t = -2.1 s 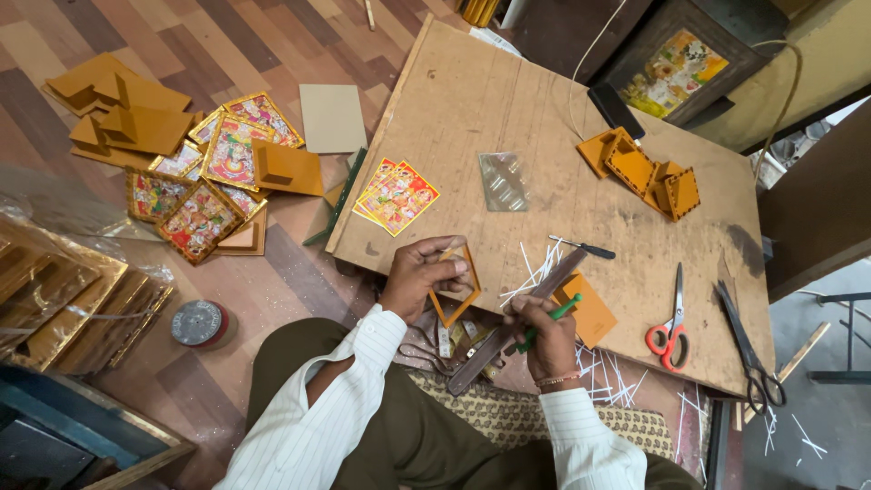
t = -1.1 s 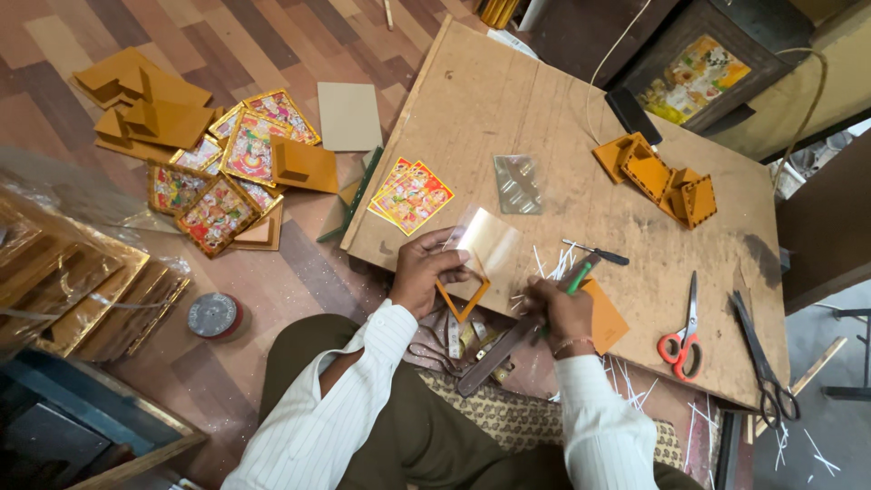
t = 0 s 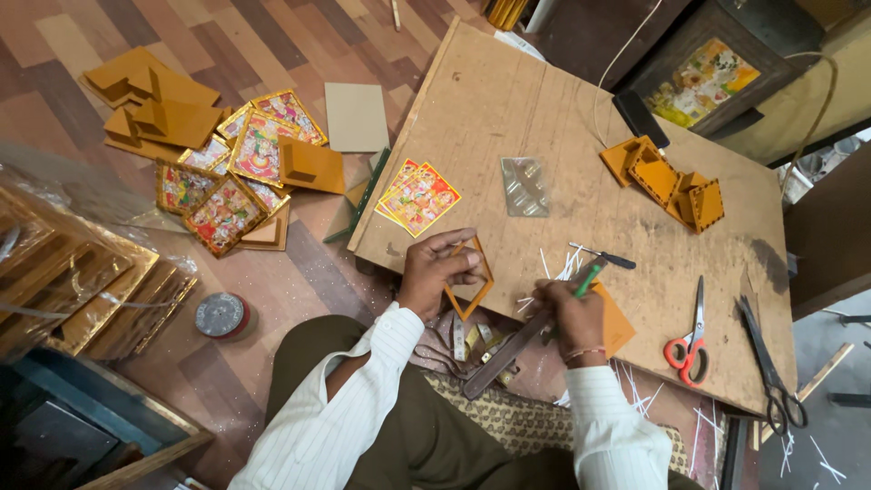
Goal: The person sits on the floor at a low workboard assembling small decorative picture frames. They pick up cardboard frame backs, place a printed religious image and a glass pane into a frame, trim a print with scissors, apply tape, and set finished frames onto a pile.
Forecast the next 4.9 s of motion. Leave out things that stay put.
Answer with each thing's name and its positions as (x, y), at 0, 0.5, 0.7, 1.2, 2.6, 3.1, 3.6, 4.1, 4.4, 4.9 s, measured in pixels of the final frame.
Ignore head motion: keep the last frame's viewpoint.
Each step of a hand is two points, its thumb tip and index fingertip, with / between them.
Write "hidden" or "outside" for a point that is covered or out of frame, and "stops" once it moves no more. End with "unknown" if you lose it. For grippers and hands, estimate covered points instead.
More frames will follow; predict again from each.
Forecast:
small gold-edged picture frame: (467, 278) (467, 278) (469, 279) (467, 277) (499, 296) (498, 293) (508, 296) (504, 307) (504, 321) (485, 311)
clear glass pane: (480, 241) (482, 238) (482, 240) (481, 240) (502, 295) (504, 289) (508, 293) (505, 306) (505, 321) (484, 315)
green-handled cutter: (577, 293) (563, 304) (562, 303) (561, 308) (536, 368) (546, 348) (552, 348) (573, 369) (584, 373) (545, 369)
left hand: (470, 256)/(470, 235) (469, 255)/(469, 234) (475, 259)/(476, 236) (473, 259)/(475, 237) (476, 266)/(482, 250) (472, 262)/(486, 259) (492, 278)/(496, 268) (479, 291)/(485, 276) (488, 293)/(496, 287) (487, 286)/(488, 282)
right hand: (548, 284)/(542, 285) (535, 300)/(522, 295) (528, 301)/(521, 302) (529, 307)/(520, 306) (524, 332)/(518, 316) (522, 326)/(517, 316) (535, 321)/(526, 318) (536, 334)/(533, 335) (549, 338)/(541, 343) (512, 344)/(514, 334)

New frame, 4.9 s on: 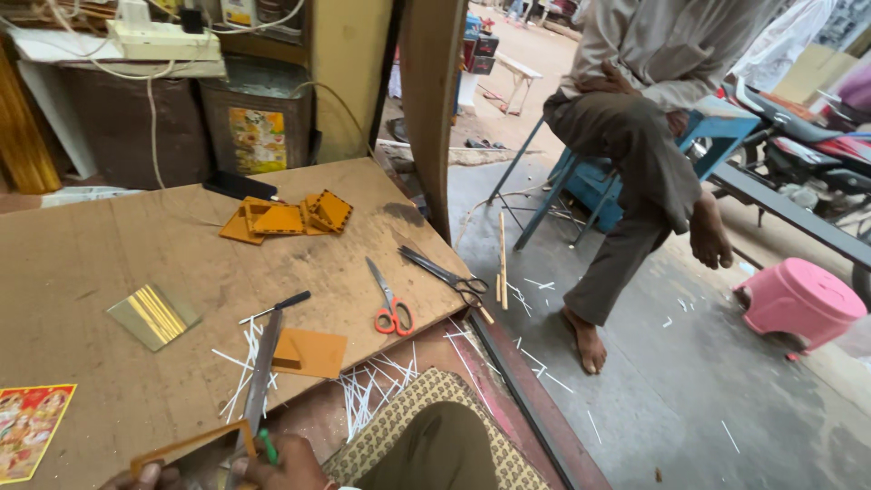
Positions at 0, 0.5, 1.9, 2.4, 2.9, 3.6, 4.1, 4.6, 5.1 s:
small gold-edged picture frame: (195, 456) (208, 444) (149, 448) (144, 450) (150, 453) (141, 450) (152, 445) (152, 440) (149, 431)
clear glass pane: (197, 460) (207, 443) (149, 448) (144, 450) hidden hidden hidden hidden hidden
green-handled cutter: (269, 451) (292, 415) (333, 312) stops
colourful religious print: (27, 431) (27, 431) (42, 401) (111, 362) (147, 437) (137, 446) (147, 444) (147, 441) (110, 444)
orange frame back with stand: (309, 353) (309, 353) (309, 353) (309, 353) (309, 353) (309, 353) (288, 348) (281, 317) (129, 442)
left hand: (188, 429)/(193, 422) (161, 473)/(163, 470) (134, 485)/outside (108, 480)/(95, 487) (101, 474)/(93, 485) (116, 477)/outside (117, 478)/(100, 489) (108, 478)/(106, 485) (120, 485)/(119, 472)
right hand: (229, 461)/(232, 448) (247, 439)/(245, 433) (66, 377)/(98, 357) (157, 335)/(154, 327) (192, 387)/(175, 393) outside/(144, 455) (282, 366)/(289, 329) (290, 335)/(270, 327) (162, 452)/(134, 457)

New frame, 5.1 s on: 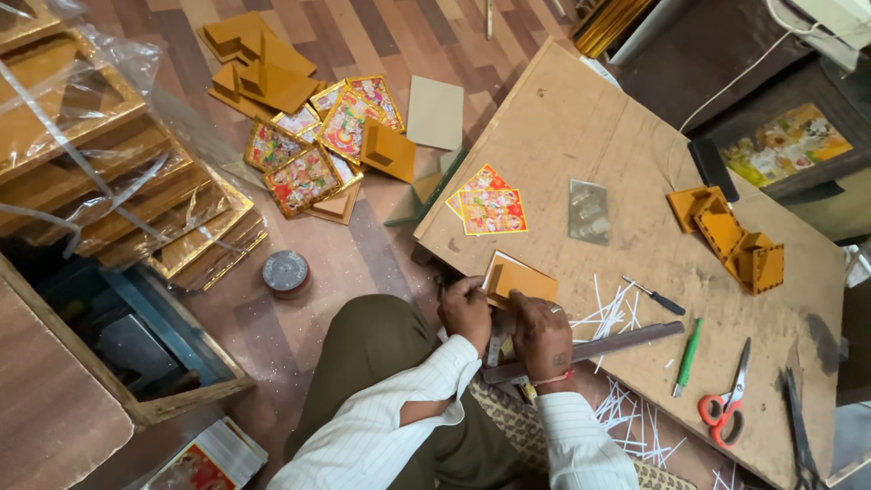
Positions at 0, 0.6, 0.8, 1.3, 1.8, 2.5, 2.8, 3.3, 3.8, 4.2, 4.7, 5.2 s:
small gold-edged picture frame: (517, 280) (518, 279) (518, 278) (548, 329) (535, 346) (539, 373) (535, 371) (524, 375) (533, 379) (518, 386) (515, 346) (495, 393)
orange frame back with stand: (521, 283) (519, 283) (519, 282) (551, 330) (541, 347) (548, 375) (547, 375) (535, 378) (546, 382) (531, 389) (528, 349) (511, 403)
left hand: (479, 289)/(483, 281) (483, 291)/(482, 277) (481, 286)/(483, 273) (517, 291)/(523, 285) (515, 302)/(531, 301) (549, 363)/(551, 321) (542, 353)/(541, 318) (522, 335)/(533, 325) (536, 340)/(545, 311) (533, 373)/(542, 343) (516, 316)/(509, 297) (519, 397)/(528, 368)
right hand: (523, 308)/(512, 292) (518, 303)/(513, 289) (515, 299)/(517, 287) (581, 336)/(577, 324) (561, 371)/(561, 358) (562, 355)/(577, 342) (558, 368)/(578, 338) (556, 368)/(560, 355) (566, 369)/(571, 355) (548, 368)/(557, 350) (531, 377)/(529, 359) (523, 396)/(519, 375)

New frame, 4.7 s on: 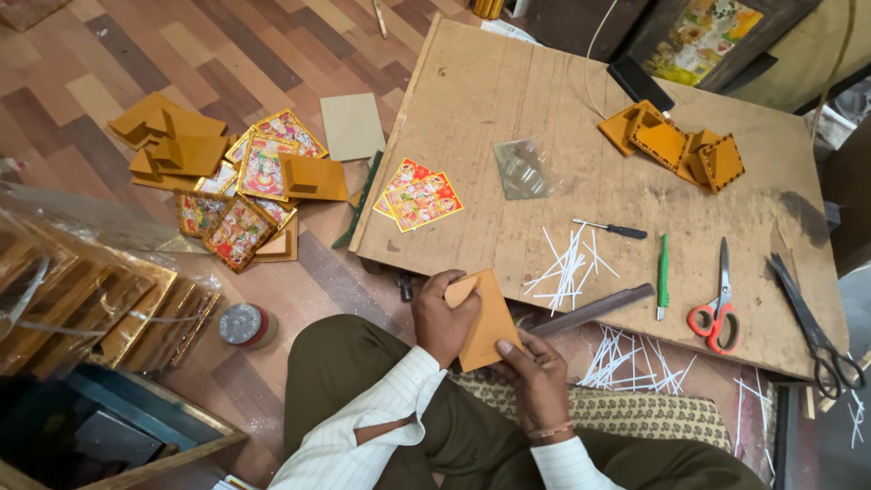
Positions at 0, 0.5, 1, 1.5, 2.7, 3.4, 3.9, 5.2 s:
small gold-edged picture frame: (483, 320) (469, 371) (448, 366) (446, 369) (461, 364) (504, 310) (491, 329) hidden
colourful religious print: hidden hidden hidden hidden hidden (504, 310) (491, 329) hidden
orange frame back with stand: (483, 320) (469, 373) (448, 366) (446, 369) (461, 364) hidden hidden hidden
long flat metal file: (572, 320) (572, 320) (572, 320) (572, 320) (572, 320) (572, 320) (572, 320) (552, 331)
left hand: (473, 291)/(461, 275) (487, 367)/(490, 337) (464, 338)/(460, 325) (474, 352)/(471, 338) (467, 309)/(469, 308) (479, 298)/(492, 292) (450, 292)/(470, 291) (477, 250)/(474, 235)
right hand: (507, 344)/(504, 327) (498, 365)/(492, 346) (496, 367)/(486, 358) (500, 373)/(487, 366) (500, 335)/(492, 326) (479, 375)/(481, 351) (541, 337)/(536, 323) (587, 318)/(585, 313)

